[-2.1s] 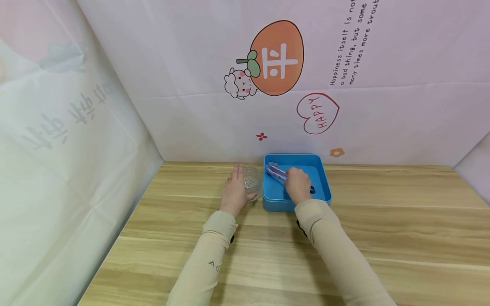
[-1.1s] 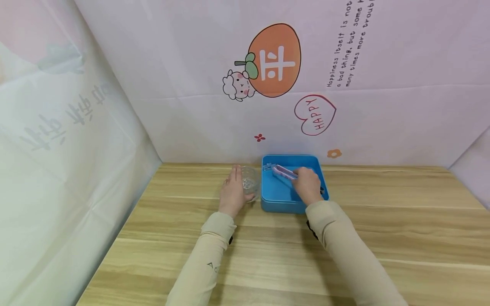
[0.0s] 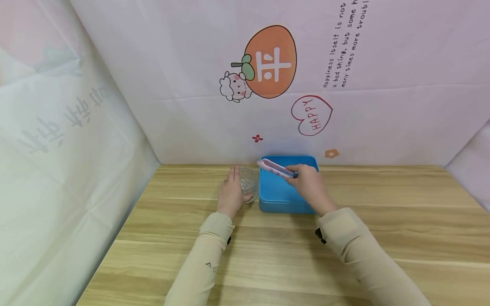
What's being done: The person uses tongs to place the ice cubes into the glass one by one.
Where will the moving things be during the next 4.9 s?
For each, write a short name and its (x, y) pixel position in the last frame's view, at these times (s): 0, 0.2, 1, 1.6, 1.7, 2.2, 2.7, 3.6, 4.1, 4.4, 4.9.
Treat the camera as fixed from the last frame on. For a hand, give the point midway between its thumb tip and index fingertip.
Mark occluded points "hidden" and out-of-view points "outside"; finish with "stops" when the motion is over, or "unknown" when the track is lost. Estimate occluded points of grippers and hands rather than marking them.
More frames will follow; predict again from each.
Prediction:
pink tongs: (280, 170) (272, 176) (265, 181) (265, 180) (266, 179) (278, 166) (285, 172) (285, 176) (284, 175) (282, 177) (282, 179)
clear ice cube: (260, 162) (252, 170) (247, 175) hidden hidden hidden hidden hidden hidden hidden hidden
right hand: (289, 174) (282, 180) (275, 184) (275, 184) (275, 182) (286, 168) (295, 175) (294, 178) (294, 178) (292, 179) (292, 181)

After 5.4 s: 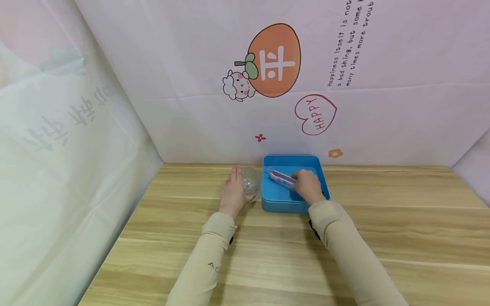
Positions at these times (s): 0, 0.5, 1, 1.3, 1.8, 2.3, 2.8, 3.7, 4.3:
pink tongs: (286, 179) (291, 171) (280, 169) (268, 175) (265, 179) (265, 179) (265, 180) (282, 166) (285, 172)
clear ice cube: (272, 173) (276, 165) (262, 162) (250, 170) (247, 175) (246, 175) hidden hidden hidden
right hand: (296, 181) (301, 176) (289, 174) (279, 179) (275, 181) (275, 182) (275, 182) (292, 169) (295, 175)

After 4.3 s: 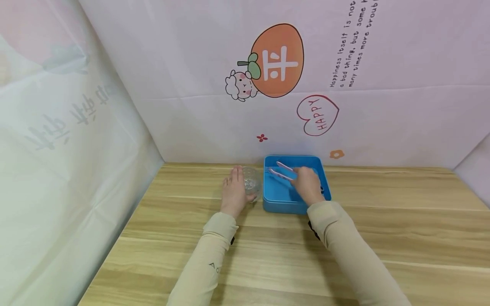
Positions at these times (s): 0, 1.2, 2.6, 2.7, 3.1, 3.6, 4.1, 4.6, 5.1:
pink tongs: (286, 173) (281, 178) (291, 170) (290, 168) (279, 172) (271, 179) (270, 179) (270, 179) (273, 171)
clear ice cube: (268, 170) (268, 171) (275, 162) (272, 161) (259, 164) (252, 173) (251, 173) hidden hidden
right hand: (296, 175) (291, 180) (301, 175) (301, 174) (289, 177) (282, 183) (281, 183) (281, 183) (284, 176)

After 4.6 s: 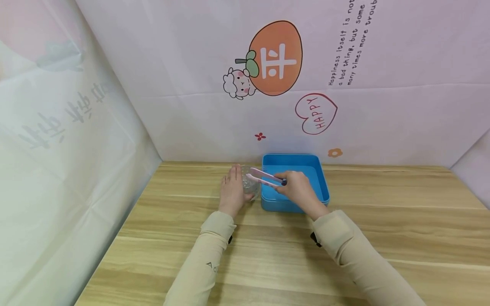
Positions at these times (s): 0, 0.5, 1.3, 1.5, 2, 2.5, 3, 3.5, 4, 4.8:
pink tongs: (269, 178) (271, 170) (285, 168) (284, 172) (279, 175) (278, 173) (278, 173) (280, 173) (289, 169) (286, 167)
clear ice cube: hidden hidden (266, 167) (266, 167) (266, 167) (266, 167) (267, 167) (268, 167) (276, 163) (268, 158)
right hand: (279, 182) (282, 175) (295, 173) (293, 176) (289, 177) (288, 175) (288, 175) (290, 175) (300, 173) (296, 171)

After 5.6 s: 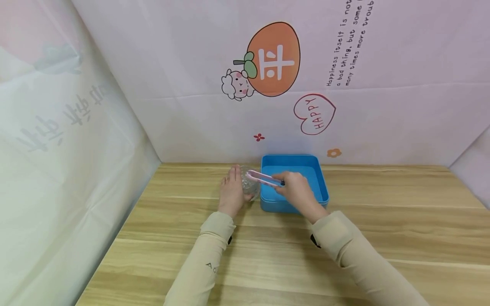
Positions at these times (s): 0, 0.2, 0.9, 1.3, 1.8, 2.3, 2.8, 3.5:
pink tongs: (266, 179) (266, 180) (266, 180) (265, 181) (271, 176) (298, 165) (331, 168) (357, 180)
right hand: (277, 184) (276, 184) (276, 184) (276, 185) (284, 180) (310, 171) (341, 174) (366, 194)

